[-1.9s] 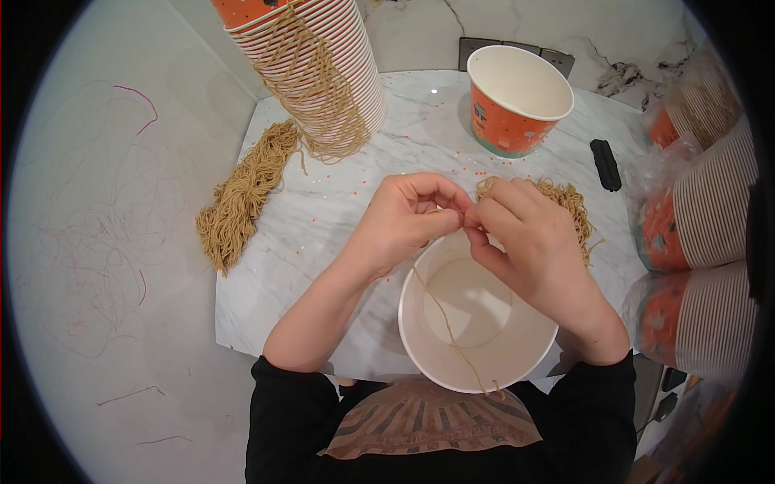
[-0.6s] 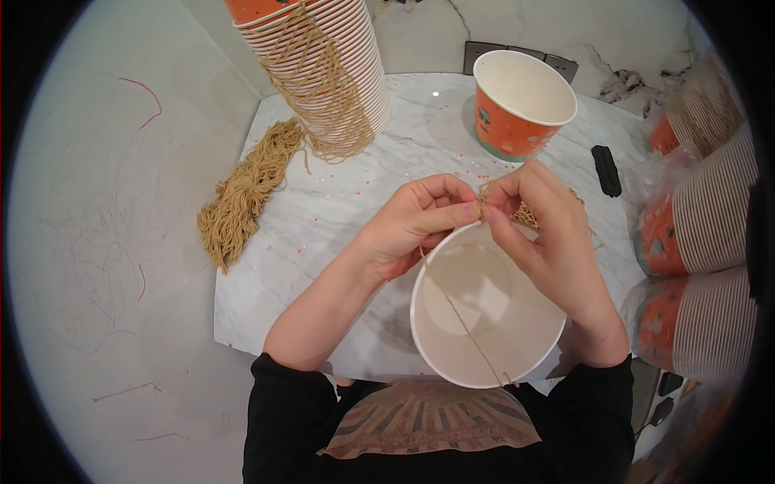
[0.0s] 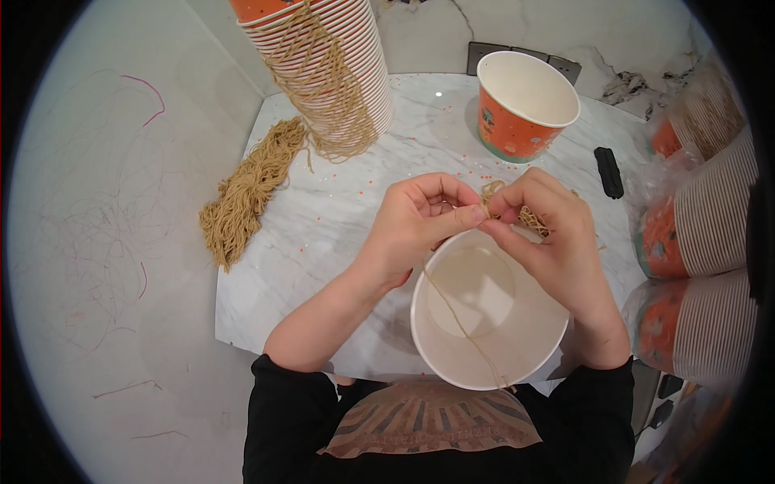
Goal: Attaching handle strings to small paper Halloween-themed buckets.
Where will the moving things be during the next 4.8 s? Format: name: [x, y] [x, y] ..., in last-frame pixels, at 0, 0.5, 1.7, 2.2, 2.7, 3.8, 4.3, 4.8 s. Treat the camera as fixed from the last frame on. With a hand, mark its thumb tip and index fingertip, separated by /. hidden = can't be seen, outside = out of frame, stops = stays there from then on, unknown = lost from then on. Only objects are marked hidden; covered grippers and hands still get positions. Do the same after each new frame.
left hand: [477, 207]/[473, 203] [471, 218]/[465, 209] [466, 215]/[465, 217] [464, 211]/[463, 204] [466, 215]/[464, 195] [467, 226]/[470, 214] [465, 220]/[463, 212] [473, 225]/[471, 213]
right hand: [495, 226]/[503, 208] [494, 218]/[498, 212] [480, 235]/[491, 222] [484, 231]/[495, 222] [492, 221]/[495, 207] [496, 221]/[501, 212] [493, 223]/[499, 212] [495, 213]/[497, 209]

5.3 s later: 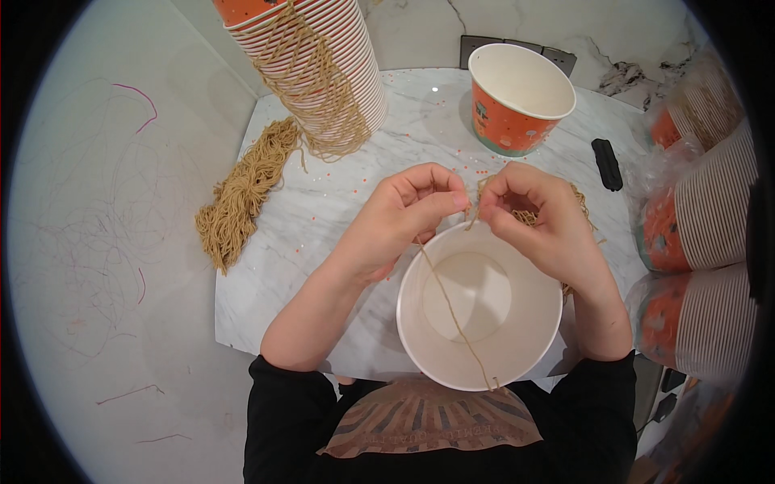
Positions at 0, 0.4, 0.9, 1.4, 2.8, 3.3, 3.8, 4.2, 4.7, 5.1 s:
orange Halloween paper bucket: [477, 304] [476, 304] [481, 302] [470, 304] [448, 291] [448, 297] [446, 297] stops
tan twine handle string: [438, 281] [441, 281] [433, 286] [416, 282] [420, 267] [417, 271] [425, 269] [427, 270] [415, 275] [419, 276]
left hand: [461, 197]/[460, 199] [469, 199]/[467, 194] [462, 229]/[464, 224] [430, 237]/[442, 208] [425, 203]/[414, 197] [435, 211]/[442, 184] [441, 204]/[454, 180] [442, 196]/[454, 186] [439, 218]/[446, 214] [439, 216]/[442, 219]
right hand: [487, 212]/[490, 208] [474, 223]/[480, 212] [498, 190]/[491, 196] [484, 210]/[480, 199] [451, 202]/[452, 195] [469, 218]/[468, 206] [458, 214]/[460, 201] [466, 202]/[462, 195] [466, 213]/[463, 201] [465, 215]/[464, 201]

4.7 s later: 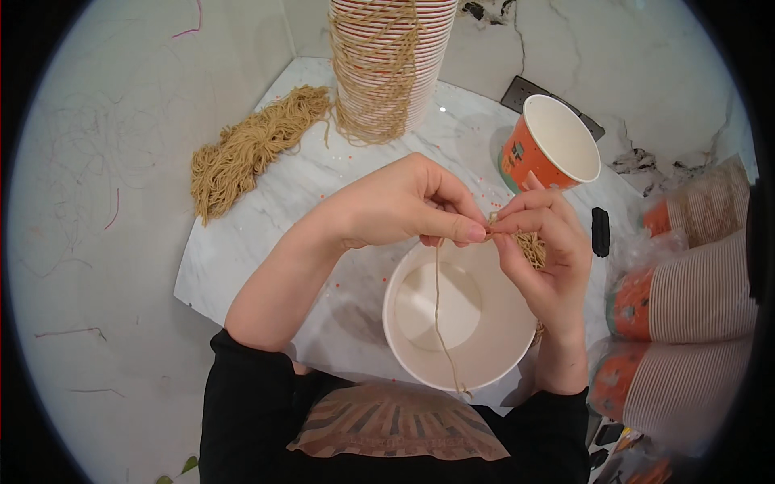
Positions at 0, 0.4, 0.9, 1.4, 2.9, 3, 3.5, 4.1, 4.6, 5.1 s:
tan twine handle string: [437, 284] [440, 286] [456, 286] [453, 287] [476, 294] [478, 293] [486, 296] [490, 294] [466, 291] [452, 286]
left hand: [481, 238]/[481, 236] [481, 236]/[477, 239] [479, 226]/[471, 228] [485, 222]/[479, 223] [499, 214]/[504, 206] [501, 212]/[507, 204] [517, 223]/[517, 215] [514, 224]/[513, 213] [500, 220]/[494, 205] [485, 225]/[484, 223]
right hand: [499, 240]/[505, 229] [496, 241]/[504, 229] [491, 245]/[495, 235] [487, 242]/[501, 235] [510, 235]/[518, 229] [516, 238]/[525, 228] [529, 229]/[536, 220] [521, 238]/[530, 226] [520, 224]/[515, 218] [512, 227]/[512, 221]

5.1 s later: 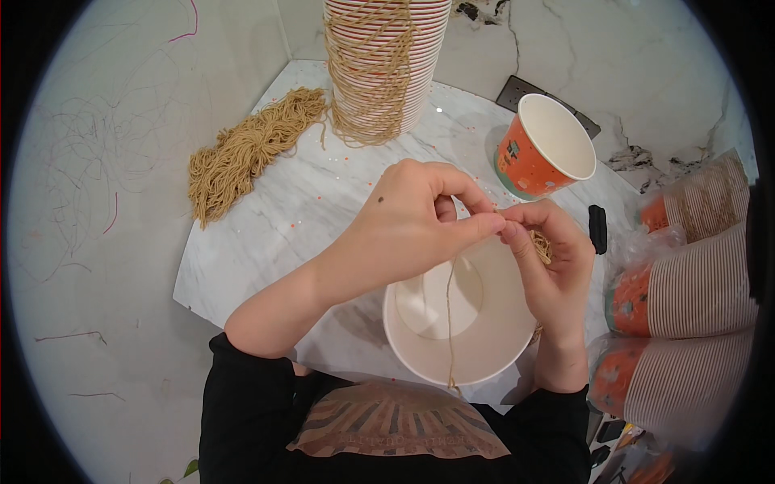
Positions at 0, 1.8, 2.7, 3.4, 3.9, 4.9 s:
orange Halloween paper bucket: [458, 306] [448, 330] [446, 322] [446, 317] [445, 315] [445, 300]
tan twine handle string: [449, 284] [453, 285] [455, 279] [444, 259] [444, 262] [425, 241]
left hand: [481, 223]/[480, 222] [489, 218]/[488, 228] [494, 212]/[492, 201] [471, 178]/[431, 166] [474, 190]/[434, 171] [444, 148]/[413, 153]
right hand: [507, 224]/[507, 219] [501, 277]/[501, 274] [489, 226]/[486, 220] [486, 235]/[488, 228] [487, 233]/[484, 230] [486, 221]/[477, 217]

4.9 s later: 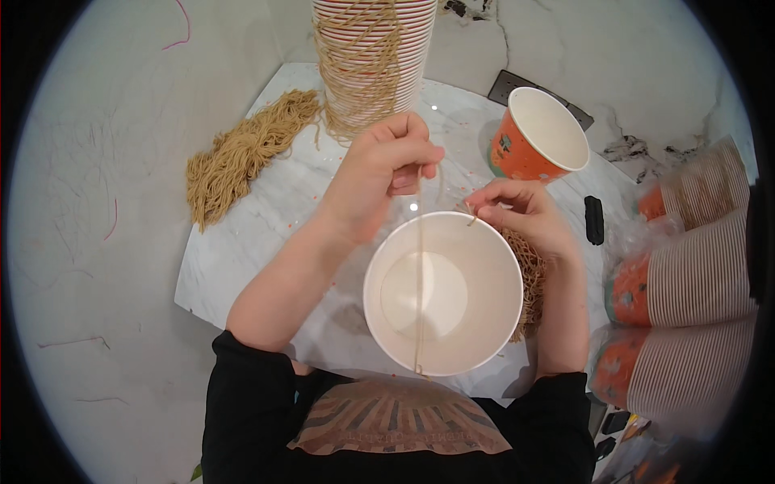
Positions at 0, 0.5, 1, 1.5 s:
orange Halloween paper bucket: [441, 294] [454, 296] [498, 280] [353, 93]
tan twine handle string: [419, 236] [408, 315] hidden hidden
left hand: [434, 143]/[404, 149] [414, 336]/[463, 265] [449, 315]/[457, 296] [298, 166]/[320, 132]
right hand: [480, 215]/[470, 211] [526, 297]/[506, 265] [544, 240]/[534, 184] [675, 185]/[636, 154]

